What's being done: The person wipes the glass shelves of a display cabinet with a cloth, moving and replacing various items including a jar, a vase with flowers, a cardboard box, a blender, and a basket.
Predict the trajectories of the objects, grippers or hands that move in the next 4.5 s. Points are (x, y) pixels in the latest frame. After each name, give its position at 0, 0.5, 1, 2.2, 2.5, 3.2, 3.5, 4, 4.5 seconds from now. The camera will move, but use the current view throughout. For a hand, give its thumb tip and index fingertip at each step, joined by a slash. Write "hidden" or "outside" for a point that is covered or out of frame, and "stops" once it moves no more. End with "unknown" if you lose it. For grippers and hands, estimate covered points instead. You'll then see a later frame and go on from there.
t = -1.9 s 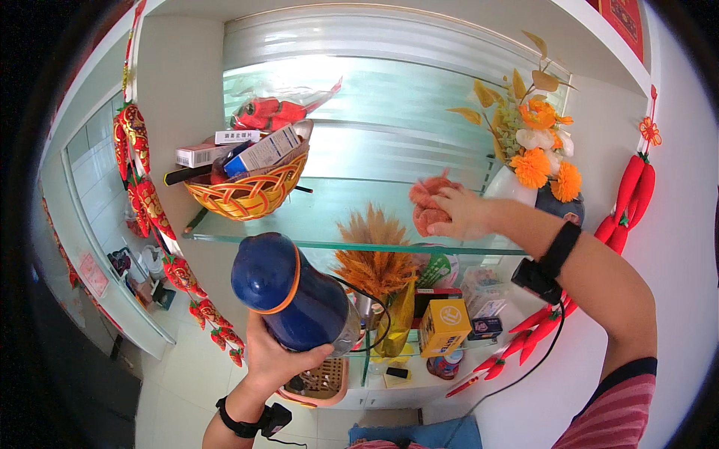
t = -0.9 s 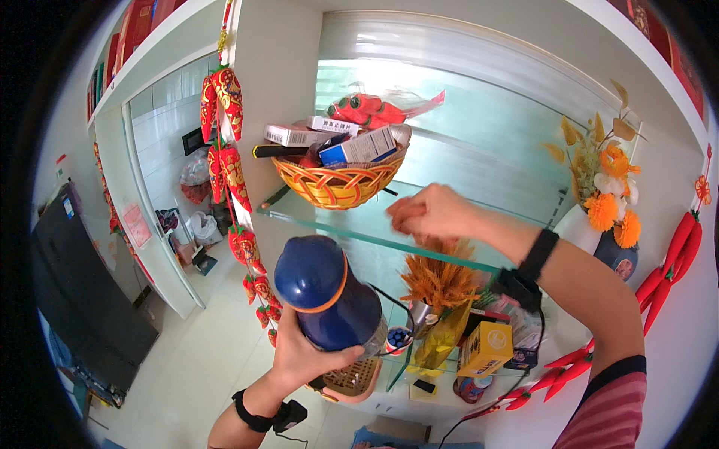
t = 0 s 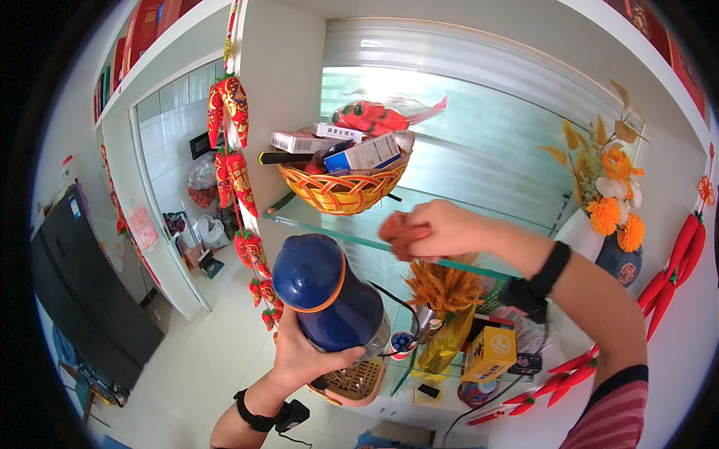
pink-orange cleaning cloth: (403, 235) (418, 202) (414, 203) (460, 205) (525, 226) (494, 60) (454, 129) (509, 102) (491, 137)
blue electric blender with glass bowl: (333, 301) (332, 298) (332, 295) (326, 305) (327, 305) (340, 306) (347, 305) (361, 305) (371, 300)
right hand: (413, 245)/(414, 243) (413, 210)/(417, 215) (401, 204)/(416, 211) (443, 203)/(456, 213) (512, 226)/(523, 231) (494, 84)/(491, 63) (461, 159)/(442, 144) (506, 129)/(495, 103) (486, 158)/(482, 143)

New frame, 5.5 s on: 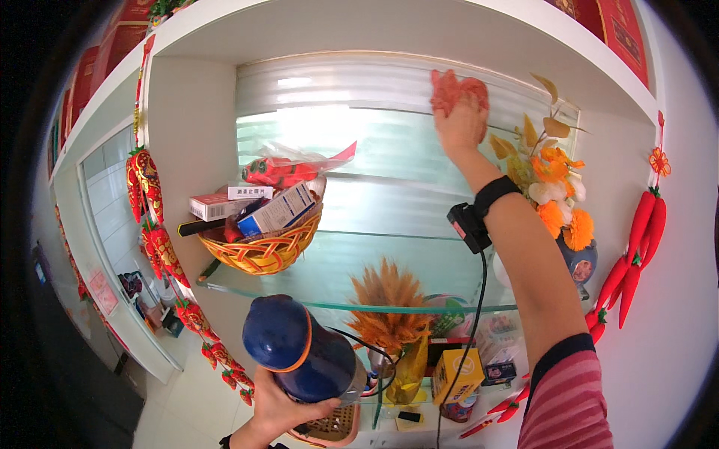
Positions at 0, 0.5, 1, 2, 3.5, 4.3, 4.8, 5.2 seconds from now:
pink-orange cleaning cloth: (457, 92) (421, 111) (440, 219) (366, 265) (381, 373) (394, 267) stops
blue electric blender with glass bowl: (303, 352) (295, 350) (304, 358) (295, 361) (256, 383) (264, 374) (270, 368) (270, 366)
left hand: (338, 402)/(297, 345) (331, 401)/(285, 340) (337, 410)/(297, 350) (327, 411)/(283, 351) (287, 431)/(242, 371) unknown
right hand: (438, 103)/(458, 93) (416, 132)/(418, 110) (444, 228)/(446, 229) (376, 283)/(356, 270) (391, 350)/(397, 369) (403, 265)/(391, 272) (407, 266)/(393, 271) (400, 263)/(393, 273)

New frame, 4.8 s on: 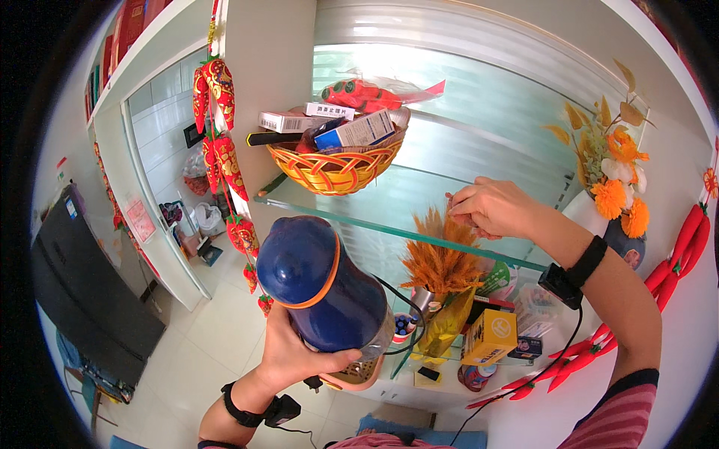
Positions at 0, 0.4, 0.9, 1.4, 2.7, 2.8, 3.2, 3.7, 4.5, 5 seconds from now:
pink-orange cleaning cloth: (463, 216) (459, 212) (455, 209) (498, 207) (550, 257) stops
blue electric blender with glass bowl: (327, 290) (328, 287) (327, 291) (344, 283) (503, 114) (505, 111) (505, 133) (500, 153) (500, 153) (509, 151)
left hand: (357, 355)/(321, 277) (359, 353)/(322, 278) (359, 354)/(320, 280) (363, 348)/(322, 271) (524, 135)/(479, 101) (525, 135)/(480, 98) (521, 157)/(483, 117) (515, 176)/(485, 138) (518, 179)/(485, 136) (406, 185)/(409, 123)
right hand: (475, 212)/(460, 215) (469, 208)/(460, 217) (462, 203)/(452, 212) (481, 210)/(476, 216) (534, 285)/(534, 267) (534, 284)/(533, 267) (535, 280)/(533, 266) (537, 279)/(534, 265) (537, 279)/(534, 264) (541, 284)/(540, 266)

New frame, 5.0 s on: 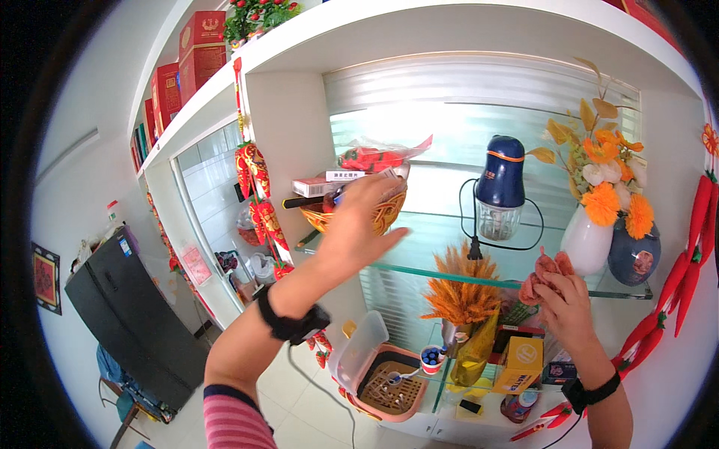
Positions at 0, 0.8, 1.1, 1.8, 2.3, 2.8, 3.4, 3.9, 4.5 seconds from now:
pink-orange cleaning cloth: (544, 276) (517, 274) (518, 269) (427, 222) (380, 231) stops
woven basket filled with boxes and packets: (351, 204) (358, 212) (357, 219) (271, 324) (300, 365) (317, 362) (317, 362) (321, 376) (307, 373)
blue spotted pencil: hidden hidden hidden (368, 211) (368, 211) (372, 210) (332, 238) (328, 290) (310, 310)
left hand: (401, 230)/(394, 181) (339, 238)/(332, 216) (330, 244)/(322, 223) (228, 364)/(224, 357) (270, 409)/(267, 408) (286, 409)/(285, 406) (291, 407)/(293, 405) (295, 416)/(297, 414) (286, 416)/(285, 415)
right hand: (550, 305)/(542, 287) (524, 293)/(520, 273) (528, 294)/(523, 273) (414, 194)/(410, 182) (386, 214)/(387, 204) (389, 219)/(400, 218) (339, 277)/(345, 273) (326, 297)/(330, 296) (326, 261)/(330, 257)

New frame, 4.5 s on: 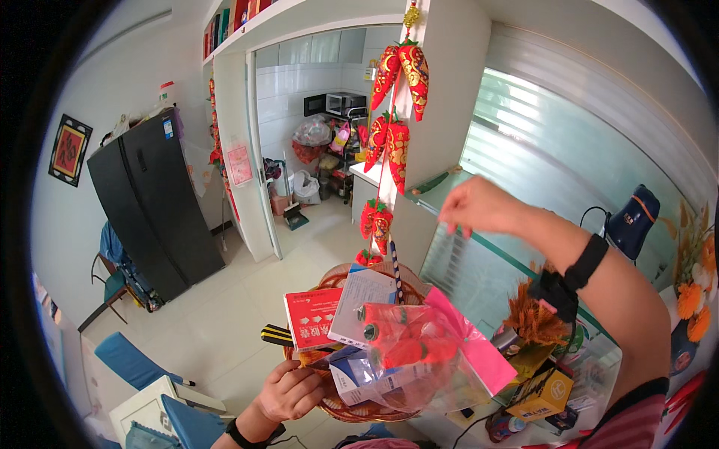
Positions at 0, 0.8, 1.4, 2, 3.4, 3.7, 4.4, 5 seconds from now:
pink-orange cleaning cloth: (557, 234) (557, 234) (557, 234) (557, 234) (490, 191) (551, 226) (475, 177) (483, 121)
woven basket filled with boxes and packets: (364, 346) (366, 340) (373, 345) (372, 353) (378, 332) (380, 329) (378, 325) (376, 325)
blue spotted pencil: (397, 273) (392, 269) (405, 274) (405, 281) (403, 261) (406, 258) (402, 262) (396, 259)
green-handled small brush: (433, 182) (481, 150) (504, 196) (449, 273) (429, 261) (426, 259) (422, 261) (416, 255)
left hand: (318, 388)/(319, 388) (316, 383)/(319, 383) (322, 384)/(323, 384) (323, 390)/(323, 391) (316, 370)/(317, 370) (317, 364)/(318, 365) (323, 371)/(327, 366) (324, 371)/(327, 368)
right hand: (443, 225)/(444, 221) (487, 145)/(476, 141) (519, 185)/(513, 182) (447, 274)/(446, 274) (489, 191)/(493, 203) (527, 218)/(532, 228) (468, 183)/(468, 187) (483, 145)/(480, 135)

